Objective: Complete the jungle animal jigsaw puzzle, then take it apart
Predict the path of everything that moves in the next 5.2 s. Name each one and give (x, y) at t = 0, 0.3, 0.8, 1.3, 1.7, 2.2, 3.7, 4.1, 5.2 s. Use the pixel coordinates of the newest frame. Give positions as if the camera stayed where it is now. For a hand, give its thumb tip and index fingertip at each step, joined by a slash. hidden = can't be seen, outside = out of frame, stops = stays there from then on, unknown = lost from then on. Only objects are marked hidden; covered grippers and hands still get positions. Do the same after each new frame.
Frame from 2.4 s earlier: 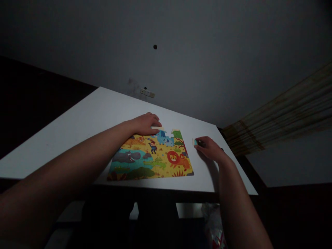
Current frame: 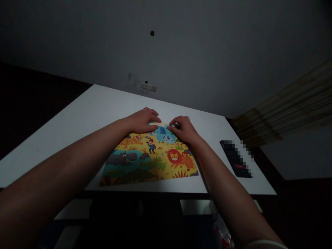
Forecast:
jungle animal jigsaw puzzle: (150, 154) (150, 154) (150, 154) (150, 154) (150, 154) (150, 154) (147, 138) (155, 141) (165, 142)
left hand: (156, 127)/(160, 123) (157, 127)/(160, 123) (157, 128)/(160, 123) (157, 128)/(160, 123) (157, 128)/(160, 123) (156, 123)/(157, 117) (162, 155)/(160, 138) (144, 163)/(142, 142) (154, 183)/(162, 173)
right hand: (167, 127)/(169, 126) (172, 121)/(170, 123) (163, 134)/(163, 121) (168, 127)/(166, 115) (160, 133)/(161, 120) (154, 136)/(155, 120) (165, 125)/(163, 120) (172, 171)/(167, 153) (180, 170)/(177, 154)

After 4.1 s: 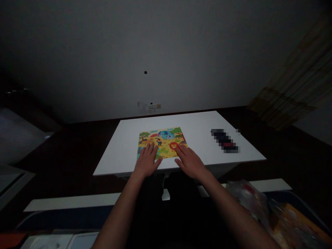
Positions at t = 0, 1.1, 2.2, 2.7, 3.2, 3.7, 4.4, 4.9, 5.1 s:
jungle animal jigsaw puzzle: (162, 142) (168, 142) (168, 144) (168, 144) (167, 145) (167, 145) (169, 147) (171, 145) (172, 144)
thick stack of puzzle pieces: hidden hidden hidden (162, 162) (159, 159) (157, 157) hidden hidden hidden
left hand: (159, 157)/(156, 146) (167, 167)/(172, 162) (168, 168)/(170, 156) (160, 163)/(166, 157) (162, 167)/(164, 158) (157, 157)/(160, 153) (166, 169)/(164, 154) (172, 161)/(170, 156) (167, 160)/(173, 156)
right hand: (177, 158)/(172, 148) (183, 157)/(180, 148) (173, 172)/(167, 159) (175, 164)/(168, 160) (176, 153)/(171, 144) (216, 139)/(224, 133) (214, 139)/(219, 130) (175, 159)/(172, 150) (176, 159)/(171, 151)

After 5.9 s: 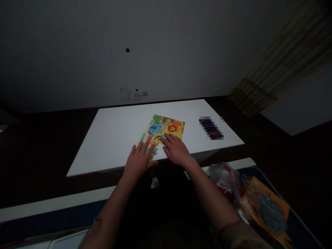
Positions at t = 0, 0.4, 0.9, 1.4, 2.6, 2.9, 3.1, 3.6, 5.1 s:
left hand: (154, 160)/(156, 146) (153, 146)/(156, 140) (154, 156)/(155, 145) (156, 158)/(160, 151) (159, 158)/(165, 148) (154, 159)/(166, 152) (155, 157)/(165, 150) (158, 159)/(168, 151) (153, 152)/(161, 144)
right hand: (164, 147)/(159, 139) (165, 143)/(162, 135) (166, 143)/(161, 135) (170, 138)/(166, 132) (170, 138)/(166, 132) (171, 140)/(166, 134) (171, 140)/(166, 134) (171, 140)/(166, 136) (170, 139)/(167, 133)

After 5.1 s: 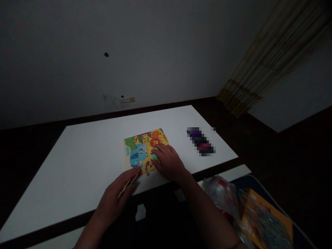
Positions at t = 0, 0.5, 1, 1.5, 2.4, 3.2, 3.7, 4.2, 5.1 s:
jungle animal jigsaw puzzle: (147, 151) (148, 152) (147, 151) (148, 152) (149, 152) (149, 152) (147, 154) (154, 156) (160, 159)
thick stack of puzzle pieces: (130, 183) (109, 174) (113, 174) (109, 171) (111, 172) (109, 172) (107, 169) (103, 173) (103, 173)
left hand: (130, 184)/(140, 171) (110, 176)/(114, 165) (117, 175)/(117, 164) (115, 175)/(117, 169) (116, 175)/(106, 155) (115, 176)/(99, 155) (114, 174)/(120, 168) (145, 190)/(155, 178) (148, 187)/(156, 177)
right hand: (153, 160)/(150, 152) (156, 160)/(150, 155) (152, 169)/(147, 165) (153, 168)/(147, 166) (143, 181)/(135, 183) (111, 162)/(103, 161) (135, 184)/(128, 171) (161, 190)/(145, 174) (172, 184)/(160, 178)

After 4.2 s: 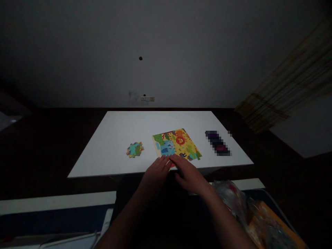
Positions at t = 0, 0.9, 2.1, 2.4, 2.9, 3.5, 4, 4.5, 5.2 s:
jungle animal jigsaw puzzle: (175, 145) (180, 149) (183, 151) (182, 150) (182, 149) (186, 152) (184, 151) stops
small bunch of green-backed puzzle pieces: hidden hidden hidden hidden (162, 156) (170, 152) (171, 163) (158, 149) (123, 138)
small bunch of green-backed puzzle pieces: hidden hidden hidden (187, 163) (187, 154) (178, 164) (194, 160) (190, 154) (157, 143)
left hand: (165, 171)/(173, 163) (167, 169)/(174, 163) (161, 164)/(167, 155) (160, 171)/(168, 161) (158, 159)/(162, 152) (167, 162)/(172, 154) (165, 169)/(172, 162) (156, 152)/(157, 149) (123, 139)/(124, 138)
right hand: (179, 173)/(169, 156) (188, 172)/(179, 164) (185, 170)/(181, 165) (189, 165)/(183, 161) (186, 156)/(180, 150) (180, 170)/(172, 165) (195, 162)/(190, 155) (191, 157)/(185, 150) (159, 142)/(157, 138)

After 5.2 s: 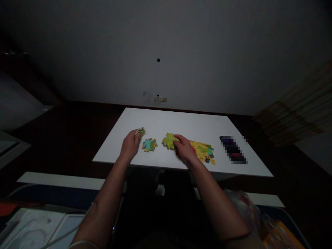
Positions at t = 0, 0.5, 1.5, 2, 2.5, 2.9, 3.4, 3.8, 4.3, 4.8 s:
jungle animal jigsaw puzzle: (200, 151) (200, 151) (200, 151) (200, 151) (200, 151) (200, 151) (196, 152) (193, 155) (189, 161) (190, 163)
thick stack of puzzle pieces: (149, 145) (149, 145) (155, 150) (158, 166) (146, 143) (144, 130) (150, 132) (156, 134) (159, 134) (159, 134)
small bunch of green-backed puzzle pieces: (140, 132) (138, 137) (139, 136) (139, 136) (139, 136) (139, 136) (149, 136) (152, 137) (154, 138) (154, 138)
small bunch of green-backed puzzle pieces: (170, 141) (157, 134) (159, 134) (159, 134) (159, 134) (159, 134) (159, 134) (168, 132) stops
green-backed puzzle piece: hidden hidden hidden hidden hidden hidden hidden hidden (188, 149) (184, 138)
left hand: (139, 134)/(140, 133) (136, 134)/(135, 129) (160, 157)/(161, 146) (156, 167)/(167, 162) (151, 143)/(150, 138) (151, 129)/(143, 124) (154, 140)/(149, 129) (167, 142)/(163, 128) (181, 170)/(186, 158) (175, 157)/(178, 153)
right hand: (173, 141)/(170, 137) (161, 133)/(160, 130) (165, 145)/(161, 143) (165, 144)/(161, 143) (165, 143)/(161, 142) (168, 146)/(164, 143) (182, 164)/(181, 152) (187, 168)/(180, 161) (190, 148)/(189, 149) (189, 150)/(185, 144)

